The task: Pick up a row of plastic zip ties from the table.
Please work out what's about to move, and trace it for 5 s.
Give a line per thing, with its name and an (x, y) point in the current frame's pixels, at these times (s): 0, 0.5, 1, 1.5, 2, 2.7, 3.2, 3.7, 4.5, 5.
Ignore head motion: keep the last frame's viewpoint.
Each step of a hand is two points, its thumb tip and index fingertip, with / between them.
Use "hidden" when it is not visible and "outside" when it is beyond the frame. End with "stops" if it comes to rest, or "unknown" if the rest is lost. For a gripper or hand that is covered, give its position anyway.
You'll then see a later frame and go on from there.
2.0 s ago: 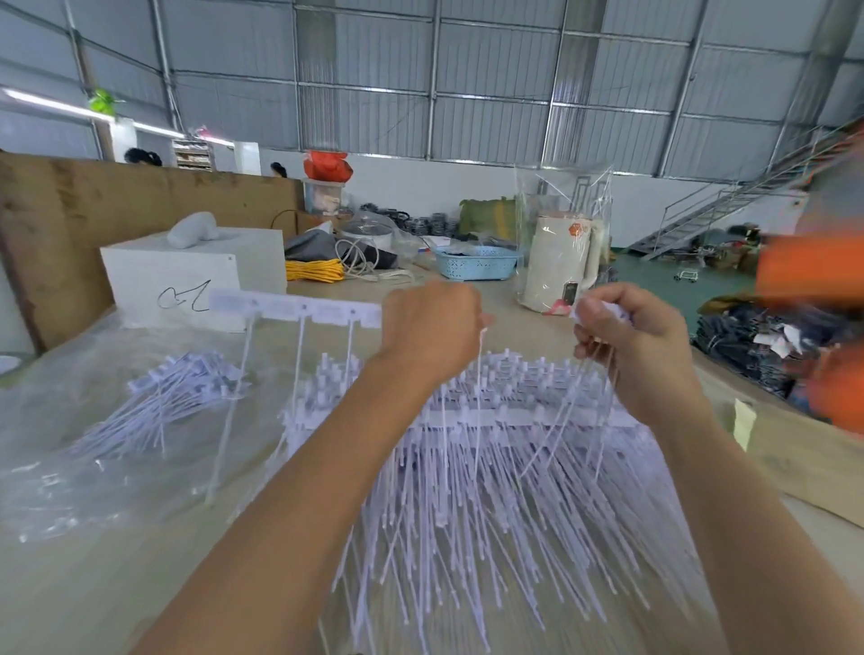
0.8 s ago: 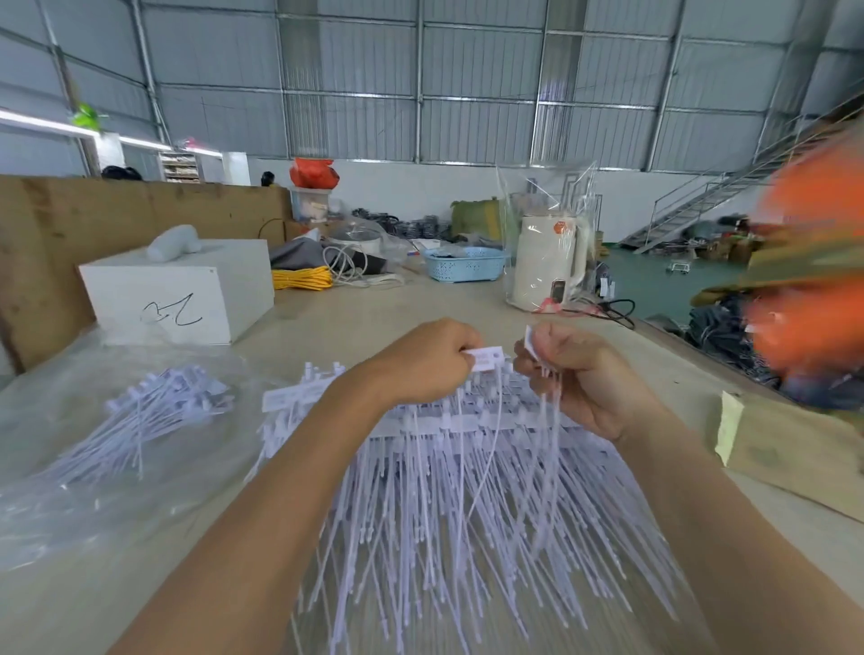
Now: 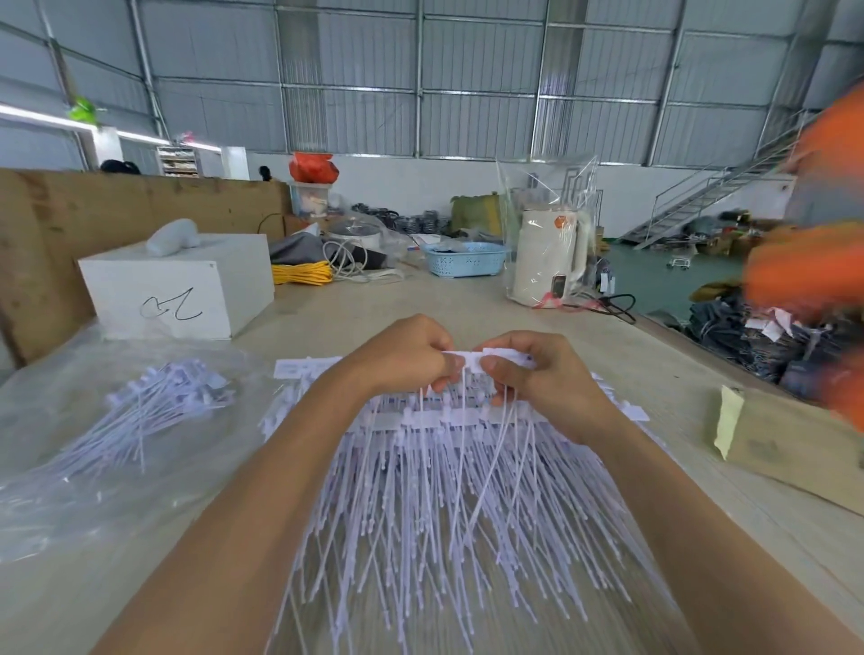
bunch of white plastic zip ties: (502, 381) (502, 380) (537, 385) (614, 344) (488, 387) (490, 386) (486, 383) (536, 378) (591, 282) (547, 294)
short row of white zip ties: (412, 371) (425, 376) (425, 378) (387, 374) (393, 372) (398, 375) (409, 376) (415, 374) (399, 415) (407, 411)
left hand: (462, 357)/(451, 385) (465, 354)/(458, 373) (462, 365)/(449, 380) (450, 371)/(443, 377) (474, 381)/(459, 360) (459, 351)/(438, 377) (455, 354)/(449, 367) (461, 354)/(452, 376) (445, 438)/(448, 382) (442, 431)/(456, 399)
right hand: (483, 358)/(479, 357) (480, 357)/(486, 361) (517, 351)/(518, 357) (608, 279)/(606, 283) (461, 362)/(466, 371) (468, 360)/(468, 365) (468, 362)/(472, 363) (520, 345)/(525, 349) (586, 235)/(586, 238) (524, 251)/(523, 248)

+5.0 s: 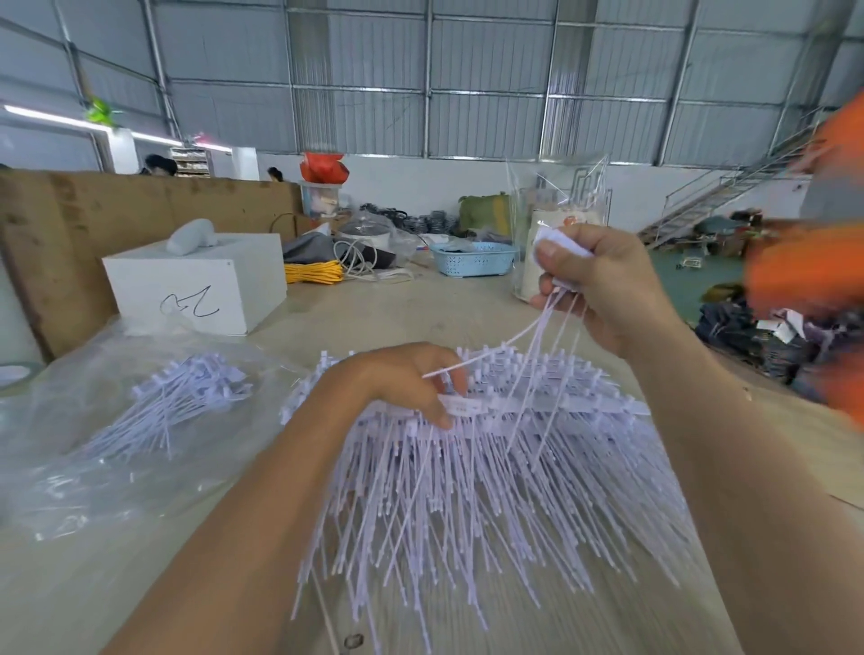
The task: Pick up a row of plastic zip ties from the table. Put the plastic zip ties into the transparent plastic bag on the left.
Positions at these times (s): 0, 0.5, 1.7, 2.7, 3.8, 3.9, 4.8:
bunch of white plastic zip ties: (556, 290) (521, 301) (151, 358) (154, 385) hidden hidden hidden
short row of white zip ties: (419, 405) (397, 405) (397, 405) (397, 405) (488, 371) (488, 376) (476, 394)
left hand: (454, 423)/(467, 392) (439, 327)/(437, 312) (125, 380)/(134, 386) (331, 341)/(342, 331) (491, 366)/(493, 360) (494, 373)/(493, 368) (480, 380)/(461, 399)
right hand: (534, 250)/(533, 247) (498, 256)/(496, 259) (172, 342)/(191, 325) (362, 332)/(355, 328) (557, 385)/(585, 388) (560, 381)/(597, 379) (487, 395)/(485, 393)

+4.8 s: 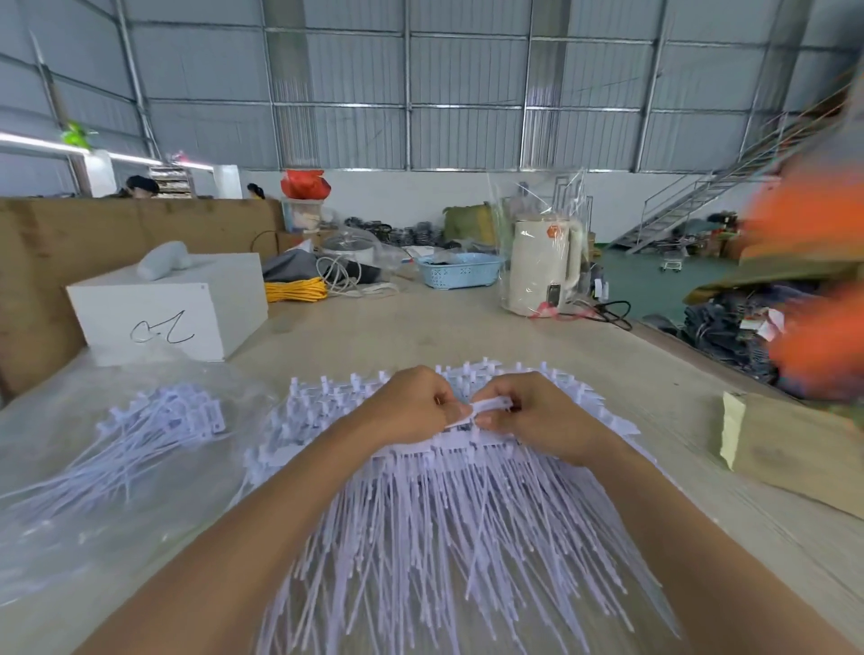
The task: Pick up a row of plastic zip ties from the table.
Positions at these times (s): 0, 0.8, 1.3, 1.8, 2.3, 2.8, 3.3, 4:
short row of white zip ties: (466, 415) (468, 390) (460, 394) (456, 405) (468, 398) (461, 393) (463, 399) (457, 394)
left hand: (468, 404)/(448, 425) (468, 371)/(453, 398) (460, 378)/(437, 401) (444, 406)/(464, 412) (460, 409)/(473, 367) (462, 390)/(443, 401) (458, 387)/(441, 420) (438, 379)/(434, 407)
right hand: (476, 419)/(474, 418) (473, 390)/(473, 397) (496, 386)/(494, 398) (526, 343)/(530, 347) (459, 382)/(460, 393) (465, 383)/(457, 390) (464, 387)/(454, 395) (500, 347)/(490, 359)

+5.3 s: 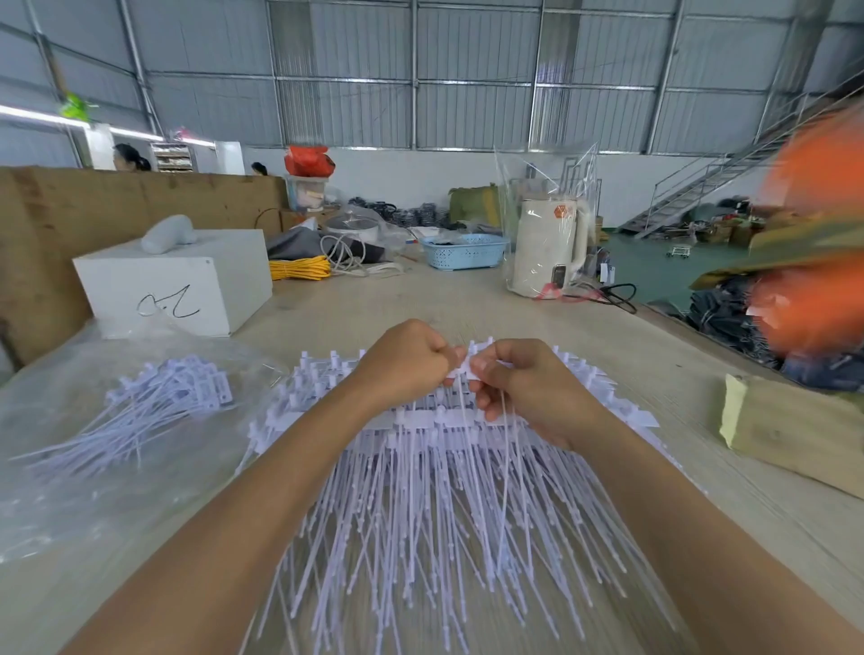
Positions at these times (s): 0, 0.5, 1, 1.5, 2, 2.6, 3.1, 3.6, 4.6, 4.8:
short row of white zip ties: (467, 370) (466, 358) (461, 365) (466, 351) (481, 353) (666, 298) (482, 365) (539, 313) (142, 361) (115, 368)
left hand: (465, 344)/(439, 376) (463, 355)/(438, 370) (438, 351)/(441, 375) (459, 335)/(446, 357) (458, 337)/(443, 353) (459, 324)/(441, 358) (464, 299)/(456, 357) (548, 334)/(545, 337) (101, 391)/(112, 416) (67, 380)/(75, 411)
right hand: (470, 360)/(469, 374) (485, 337)/(482, 350) (473, 345)/(472, 355) (480, 333)/(475, 333) (475, 340)/(472, 346) (661, 242)/(659, 238) (459, 342)/(459, 352) (526, 268)/(518, 266) (158, 352)/(163, 353) (152, 367)/(174, 334)

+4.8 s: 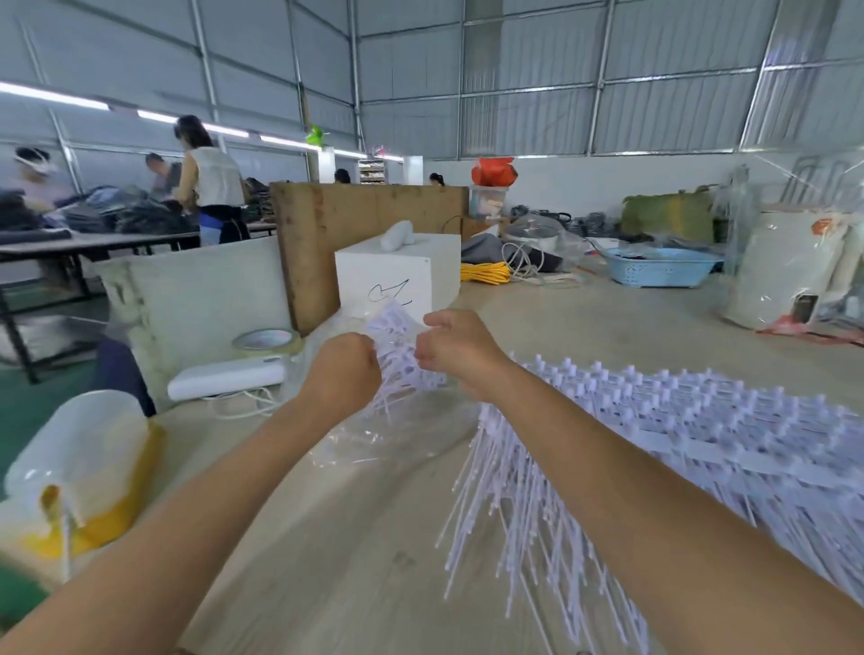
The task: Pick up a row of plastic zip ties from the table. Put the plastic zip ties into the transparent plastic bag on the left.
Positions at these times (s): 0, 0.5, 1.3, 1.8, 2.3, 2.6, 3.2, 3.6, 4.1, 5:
short row of white zip ties: (394, 344) (401, 367) (449, 372) hidden hidden hidden hidden hidden hidden hidden
long row of white zip ties: (682, 448) (682, 448) (647, 448) (658, 447) outside (799, 136) (687, 228) (638, 341) (624, 421) (615, 419)
left hand: (361, 348)/(366, 372) (375, 385)/(372, 371) (836, 491)/(765, 466) (835, 481)/(794, 461) outside outside (670, 187)/(707, 219) (520, 255)/(580, 252) (487, 318)/(466, 302) outside/(817, 447)
right hand: (417, 348)/(427, 322) (419, 398)/(414, 368) outside outside outside outside/(808, 397) outside/(837, 405) outside outside/(851, 441) outside/(847, 421)

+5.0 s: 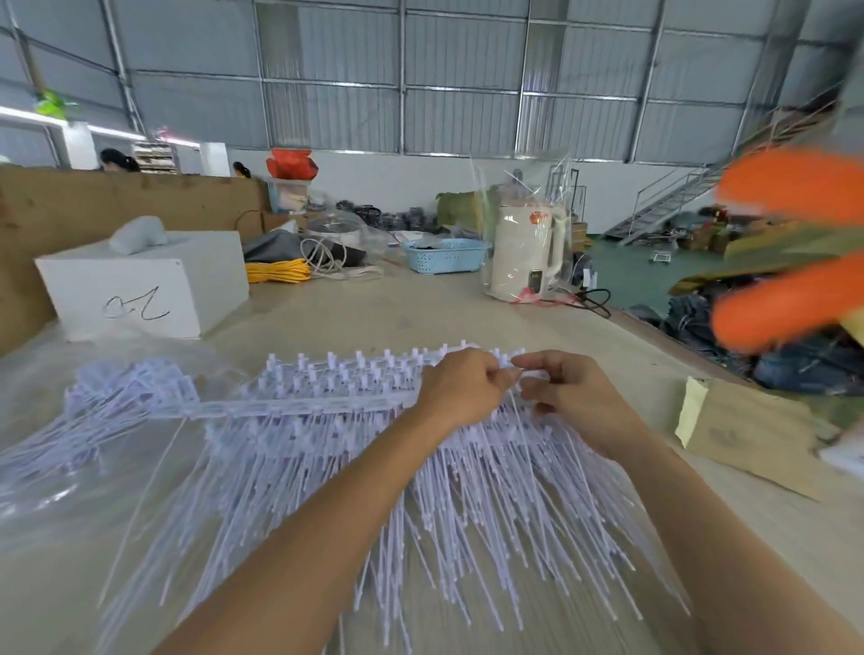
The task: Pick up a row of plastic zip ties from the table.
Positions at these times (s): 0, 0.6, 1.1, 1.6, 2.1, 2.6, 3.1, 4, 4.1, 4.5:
long row of white zip ties: (351, 404) (348, 408) (332, 420) (330, 421) (317, 419) (303, 419) (310, 411) (308, 414) stops
left hand: (516, 364)/(486, 393) (502, 355)/(481, 386) (503, 355)/(497, 384) (496, 349)/(478, 372) (460, 377)/(482, 380) (452, 389)/(459, 357) (468, 368)/(460, 401) (471, 338)/(457, 359) (466, 341)/(454, 360) (470, 349)/(461, 380)
right hand: (523, 382)/(510, 367) (518, 378)/(509, 379) (522, 370)/(516, 370) (533, 355)/(523, 357) (535, 347)/(535, 348) (465, 360)/(464, 363) (470, 368)/(473, 376) (482, 339)/(481, 349) (480, 343)/(478, 352) (527, 331)/(523, 336)

